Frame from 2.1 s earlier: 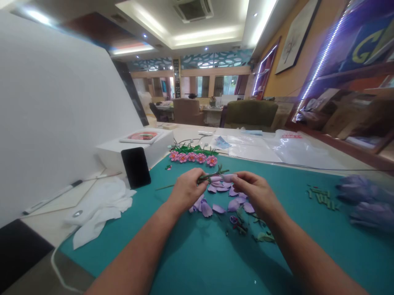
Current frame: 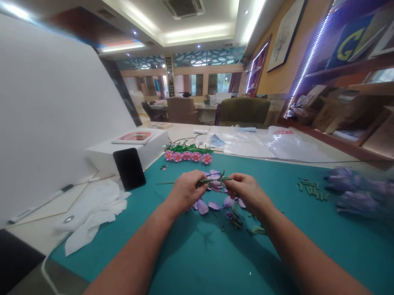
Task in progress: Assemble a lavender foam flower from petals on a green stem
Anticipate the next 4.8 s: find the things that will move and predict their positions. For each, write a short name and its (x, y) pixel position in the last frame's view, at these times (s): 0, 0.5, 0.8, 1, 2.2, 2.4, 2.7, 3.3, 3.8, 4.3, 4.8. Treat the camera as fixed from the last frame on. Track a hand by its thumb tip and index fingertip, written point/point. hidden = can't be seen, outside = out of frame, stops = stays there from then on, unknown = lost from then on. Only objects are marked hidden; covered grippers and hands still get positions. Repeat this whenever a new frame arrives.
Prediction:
green stem with lavender bud: (203, 181) (194, 172) (195, 172) (195, 172) (195, 175) (200, 177) (211, 179) (214, 183) (207, 174) (203, 171) (202, 173)
lavender foam petal: (223, 184) (213, 180) (214, 179) (215, 179) (213, 178) (215, 178) hidden hidden hidden hidden hidden
left hand: (204, 185)/(205, 186) (201, 176)/(198, 177) (202, 176)/(200, 176) (202, 177)/(200, 176) (195, 181)/(203, 173) (197, 182)/(208, 173) (207, 184)/(217, 177) (213, 189)/(219, 184) (207, 181)/(209, 176) (203, 178)/(207, 173) (201, 179)/(206, 175)
right hand: (222, 180)/(227, 186) (216, 184)/(218, 185) (219, 182)/(220, 183) (218, 181)/(220, 183) (216, 179)/(213, 181) (217, 178)/(213, 179) (217, 177)/(217, 180) (217, 178)/(216, 181) (232, 183)/(230, 186) (240, 207)/(233, 205) (241, 207)/(236, 207)

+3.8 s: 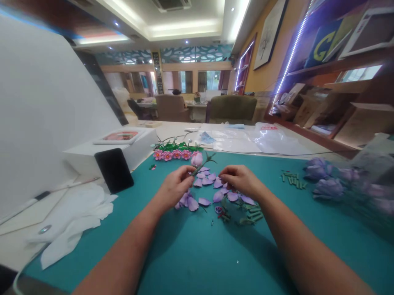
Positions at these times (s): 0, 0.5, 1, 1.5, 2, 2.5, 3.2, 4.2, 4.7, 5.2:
right hand: (220, 179)/(218, 182) (229, 201)/(223, 200) (230, 201)/(225, 202) (208, 182)/(213, 186) (209, 181)/(214, 185) (211, 178)/(217, 185) (212, 176)/(218, 185) (212, 175)/(216, 185) (210, 177)/(213, 185) (198, 185)/(202, 188)

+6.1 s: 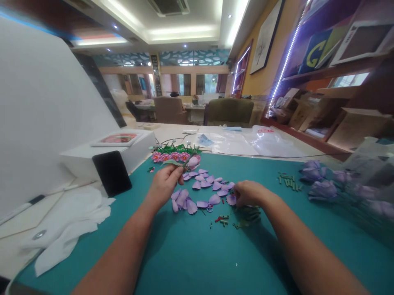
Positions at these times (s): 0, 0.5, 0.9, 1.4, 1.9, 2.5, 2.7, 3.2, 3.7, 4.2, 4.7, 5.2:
green stem with lavender bud: (183, 166) (183, 171) (184, 174) (187, 175) (188, 176) (187, 176) (187, 176) (188, 176) (187, 177) (191, 179) stops
small green stem connector: hidden hidden hidden hidden hidden hidden hidden (226, 195) (196, 183) (198, 184) stops
left hand: (182, 167)/(181, 181) (184, 170)/(187, 180) (185, 170)/(187, 179) (188, 172)/(189, 181) (188, 173)/(189, 182) (188, 174)/(191, 183) (188, 174)/(191, 183) (188, 174)/(190, 184) (189, 174)/(188, 185) (193, 176)/(190, 189) stops
right hand: (240, 204)/(237, 200) (228, 185)/(226, 188) (228, 192)/(223, 196) (253, 200)/(248, 202) (252, 207)/(249, 209) (252, 207)/(246, 210) (252, 208)/(247, 211) (225, 192)/(227, 196) (203, 182)/(198, 182) (203, 182)/(202, 186) stops

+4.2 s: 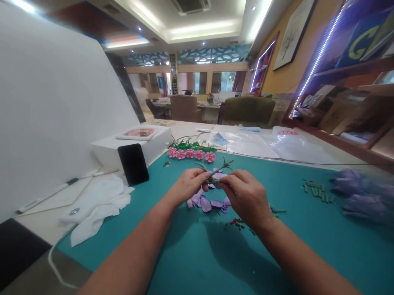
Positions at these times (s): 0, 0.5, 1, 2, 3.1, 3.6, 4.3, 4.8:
green stem with lavender bud: (209, 176) (211, 177) (212, 178) (213, 174) (205, 169) (178, 170) (177, 173) (176, 179)
left hand: (212, 173)/(207, 186) (213, 174)/(209, 187) (215, 175)/(210, 187) (215, 177)/(209, 185) (203, 174)/(205, 179) (177, 173)/(181, 170) (178, 174)/(180, 176) (177, 180)/(179, 177)
right hand: (222, 180)/(221, 185) (224, 180)/(222, 185) (224, 180)/(224, 186) (223, 179)/(220, 181) (235, 170)/(234, 175) (231, 174)/(229, 180) (227, 179)/(225, 184) (227, 180)/(226, 185)

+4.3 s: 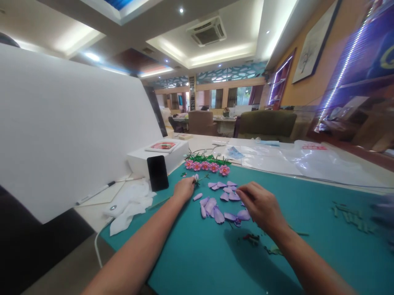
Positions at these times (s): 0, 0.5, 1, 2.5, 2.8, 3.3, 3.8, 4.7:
green stem with lavender bud: (193, 182) (192, 187) (190, 190) (182, 191) stops
left hand: (194, 184)/(195, 185) (192, 189)/(194, 186) (191, 186)/(192, 186) (243, 209)/(249, 209) (246, 214)/(253, 213) (237, 205)/(246, 203) (234, 200)/(240, 205) (247, 201)/(251, 208)
right hand: (237, 190)/(237, 195) (237, 191)/(237, 196) (247, 186)/(246, 191) (291, 225)/(291, 229) (287, 221)/(285, 221) (292, 215)/(284, 212) (292, 213)/(283, 210) (258, 200)/(258, 202)

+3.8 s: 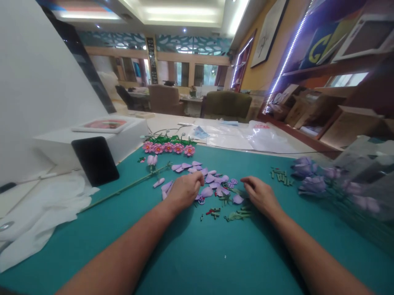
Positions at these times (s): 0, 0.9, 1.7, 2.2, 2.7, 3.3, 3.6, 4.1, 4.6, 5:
small lavender foam petal: hidden hidden hidden (220, 172) (211, 182) (212, 180) stops
left hand: (197, 182)/(204, 186) (210, 181)/(214, 187) (209, 179)/(206, 185) (210, 181)/(207, 187) (210, 182)/(210, 189) (211, 182)/(213, 186) (211, 181)/(214, 187) (211, 181)/(215, 185) (213, 185)/(217, 186) (213, 185)/(216, 187)
right hand: (247, 184)/(240, 182) (220, 178)/(220, 179) (220, 171)/(220, 174) (219, 172)/(219, 174) (211, 185)/(210, 187) (213, 182)/(213, 184) (213, 183)/(213, 185) stops

